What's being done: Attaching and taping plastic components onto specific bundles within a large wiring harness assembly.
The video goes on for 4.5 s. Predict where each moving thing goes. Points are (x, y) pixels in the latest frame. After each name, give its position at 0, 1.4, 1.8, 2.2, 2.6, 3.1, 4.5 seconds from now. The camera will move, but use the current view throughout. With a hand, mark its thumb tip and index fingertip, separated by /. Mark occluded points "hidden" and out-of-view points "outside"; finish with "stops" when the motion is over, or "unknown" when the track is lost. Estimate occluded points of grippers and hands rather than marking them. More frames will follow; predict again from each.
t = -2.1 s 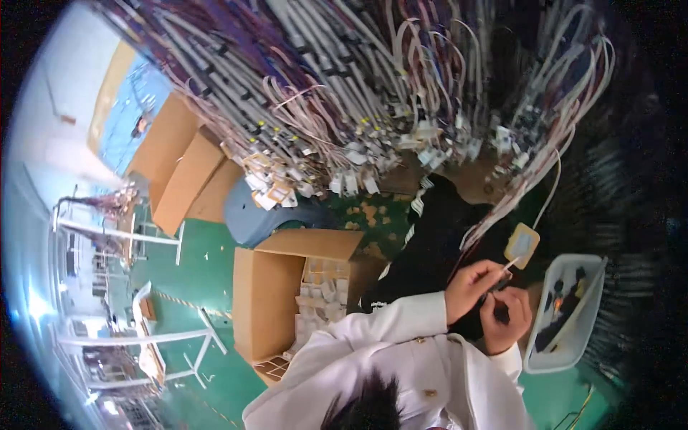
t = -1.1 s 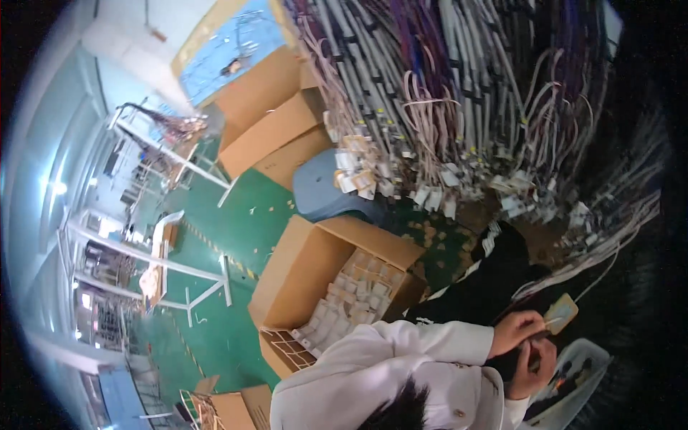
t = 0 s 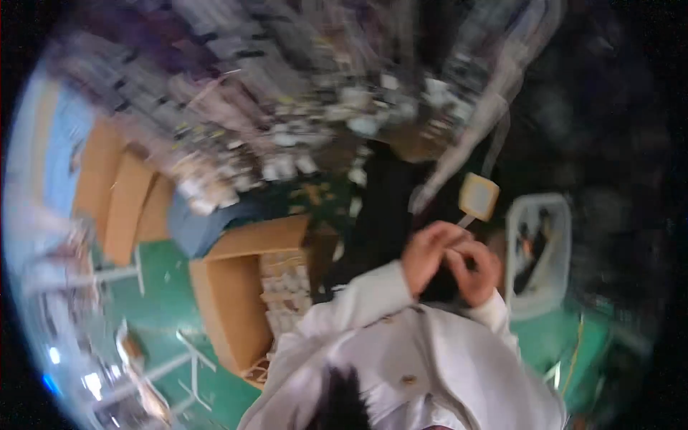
white plastic housing with yellow rim: (478, 197) (491, 199) (490, 194) (496, 201) (495, 199) (501, 209) (481, 216)
dark foam pad: hidden (476, 254) (473, 243) (491, 241) (467, 242) (471, 249) (486, 284)
yellow backing paper: hidden (496, 260) (503, 229) hidden hidden hidden hidden
red and white wire pair: (497, 145) (504, 146) (502, 143) (507, 146) (507, 149) stops
left hand: (454, 232)/(464, 236) (456, 244)/(461, 247) (453, 238)/(460, 237) (460, 244)/(467, 246) (464, 256)/(466, 256) (458, 256)/(459, 262) (468, 203)/(465, 162)
right hand: (450, 254)/(455, 252) (513, 258)/(510, 262) (486, 280)/(501, 253) (494, 254)/(497, 247) (481, 251)/(478, 244) (482, 256)/(477, 248) (495, 276)/(476, 281)

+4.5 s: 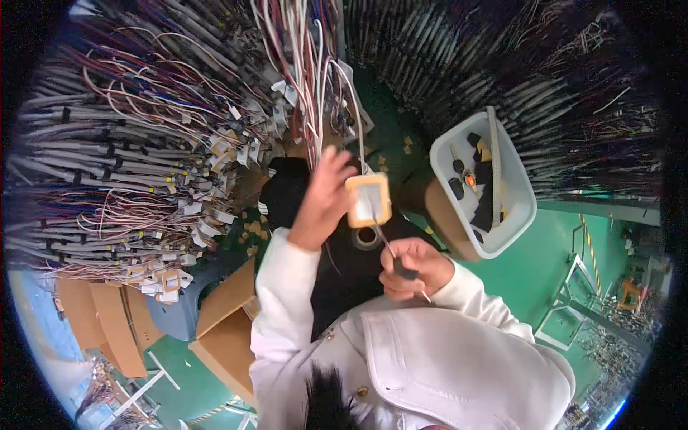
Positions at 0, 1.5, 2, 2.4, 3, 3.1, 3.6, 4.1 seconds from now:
white plastic housing with yellow rim: (368, 200) (364, 266) (363, 278) (358, 285) (373, 277) (368, 276) (360, 225) (353, 224)
dark foam pad: (404, 269) (362, 257) (363, 259) (364, 261) (372, 251) (368, 242) (344, 197) hidden
red and white wire pair: (357, 118) (416, 115) (418, 123) (403, 134) (410, 130) (402, 130) (376, 120) (380, 118)
left hand: (352, 192)/(333, 149) (352, 253)/(340, 198) (368, 273)/(355, 210) (366, 280)/(343, 213) (375, 273)/(351, 219) (367, 266)/(348, 211) (338, 222)/(351, 193) (337, 217)/(348, 197)
right hand: (409, 257)/(392, 271) (376, 172)/(374, 191) (370, 256)/(361, 252) (371, 265)/(359, 261) (373, 243)/(368, 245) (387, 226)/(368, 227) (377, 254)/(367, 261) (371, 261)/(358, 264)

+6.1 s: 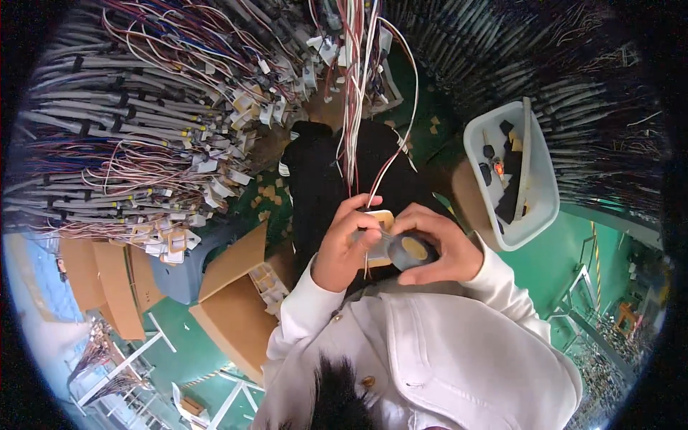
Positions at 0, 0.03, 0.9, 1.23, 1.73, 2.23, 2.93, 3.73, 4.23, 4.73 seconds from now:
white plastic housing with yellow rim: (376, 236) (376, 237) (371, 273) (371, 275) (367, 276) (369, 274) (362, 264) (351, 269) (368, 273) (372, 288)
dark foam pad: hidden hidden (383, 252) (384, 253) (383, 257) (385, 255) (373, 256) (361, 256) hidden hidden
gray tape roll: (411, 252) (414, 253) (410, 247) (408, 251) (412, 241) (413, 253) (414, 250) (418, 239) (406, 241) (413, 254)
red and white wire pair: (416, 99) (416, 98) (441, 114) (443, 116) (447, 115) (451, 115) (460, 115) (457, 114) (457, 113) (461, 119)
left hand: (382, 240)/(377, 227) (382, 246)/(376, 224) (371, 270)/(362, 200) (371, 270)/(363, 203) (374, 274)/(369, 195) (382, 269)/(376, 196) (360, 257)/(379, 196) (360, 261)/(361, 225) (381, 269)/(376, 228) (384, 285)/(383, 267)
right hand: (406, 283)/(394, 237) (411, 285)/(396, 239) (417, 280)/(384, 238) (408, 285)/(382, 243) (409, 283)/(389, 239) (406, 292)/(388, 247) (419, 288)/(387, 249) (417, 279)/(397, 224) (411, 281)/(387, 228) (425, 291)/(388, 246)

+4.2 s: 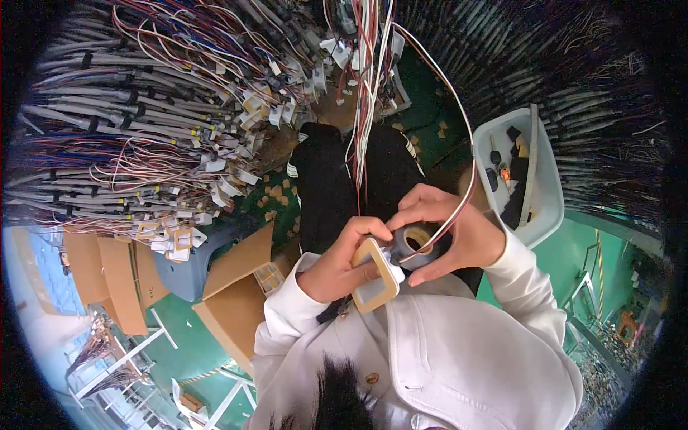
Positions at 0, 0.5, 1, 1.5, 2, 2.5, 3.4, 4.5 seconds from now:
white plastic housing with yellow rim: (375, 275) (379, 290) (365, 286) (374, 274) (373, 244) (375, 258) (370, 262) (385, 281)
gray tape roll: (414, 245) (420, 258) (424, 287) (428, 279) (423, 254) (407, 220) (424, 281) (408, 247)
red and white wire pair: (467, 120) (471, 126) (469, 129) (469, 128) (459, 115) (456, 122) (463, 128) (473, 133)
left hand: (387, 272)/(384, 231) (390, 288)/(390, 270) (379, 282)/(383, 266) (366, 259)/(372, 255) (368, 255)/(369, 259) (369, 248)/(358, 246) (360, 258)/(351, 257) (379, 273)/(361, 274)
right hand: (417, 284)/(395, 232) (430, 295)/(396, 249) (432, 322)/(402, 270) (448, 311)/(401, 268) (451, 260)/(399, 248) (428, 272)/(425, 229) (431, 306)/(399, 262) (419, 287)/(392, 229)

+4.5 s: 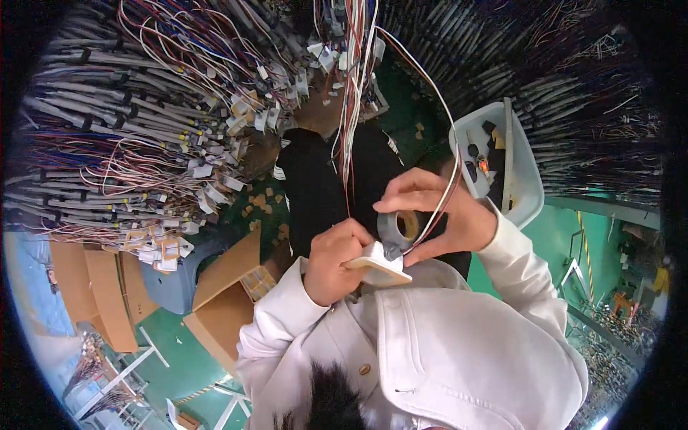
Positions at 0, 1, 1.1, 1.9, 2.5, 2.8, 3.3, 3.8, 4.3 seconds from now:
white plastic housing with yellow rim: (378, 266) (367, 272) (369, 270) (366, 270) (362, 248) (378, 251) (383, 223) (389, 196) (388, 48)
gray tape roll: (399, 228) (403, 241) (421, 247) (374, 218) (413, 217) (425, 227) (439, 210) (451, 194) hidden
red and white wire pair: (450, 120) (438, 120) (429, 122) (431, 118) (444, 118) (439, 109) (391, 161) (434, 94) (407, 75)
bundle of red and white wires: (353, 91) (353, 91) (353, 91) (353, 91) (353, 91) (353, 91) (353, 91) (331, 40) (334, 39)
left hand: (372, 259)/(355, 260) (363, 259)/(372, 244) (362, 256)/(371, 242) (357, 256)/(369, 238) (363, 249)/(377, 227) (395, 235)/(388, 235) (368, 204)/(357, 205) (357, 102)/(347, 86) (349, 114)/(348, 110)
right hand: (413, 267)/(382, 210) (406, 266)/(383, 239) (415, 238)/(393, 252) (462, 226)/(405, 230) (399, 238)/(392, 227) (410, 242)/(408, 238) (474, 254)/(469, 256) (440, 205)/(441, 196) (373, 238)/(371, 228)

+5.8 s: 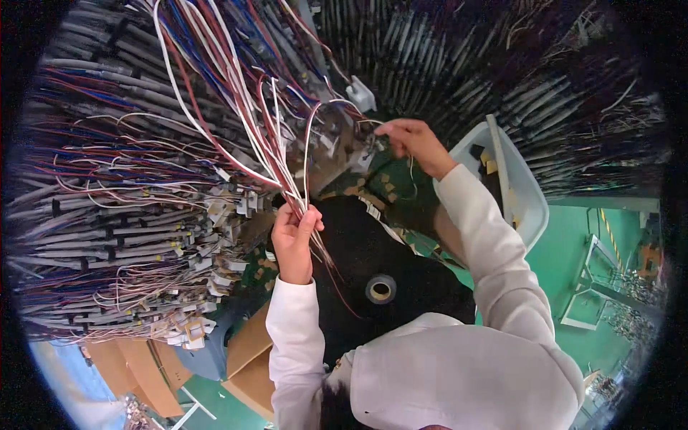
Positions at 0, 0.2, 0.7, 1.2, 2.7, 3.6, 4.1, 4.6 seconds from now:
bundle of red and white wires: (267, 145) (281, 132) (315, 160) stops
red and white wire pair: (376, 123) (395, 118) (442, 139) (367, 259) (304, 289) (383, 349) (449, 303) (432, 284)
white plastic housing: hidden hidden hidden hidden hidden (329, 363) (358, 363) (354, 358)
left hand: (311, 214)/(307, 204) (323, 217)/(294, 200) (426, 286)/(443, 279) (338, 298)/(344, 287) (329, 322)/(327, 318) (347, 372)/(324, 344) (372, 376)/(353, 348) (375, 363)/(349, 349)
right hand: (388, 128)/(378, 133) (409, 125)/(390, 126) (452, 80)/(427, 66) (360, 279)/(332, 271) (305, 305)/(314, 288) (333, 367)/(329, 366) (375, 360)/(374, 358) (372, 346)/(366, 348)

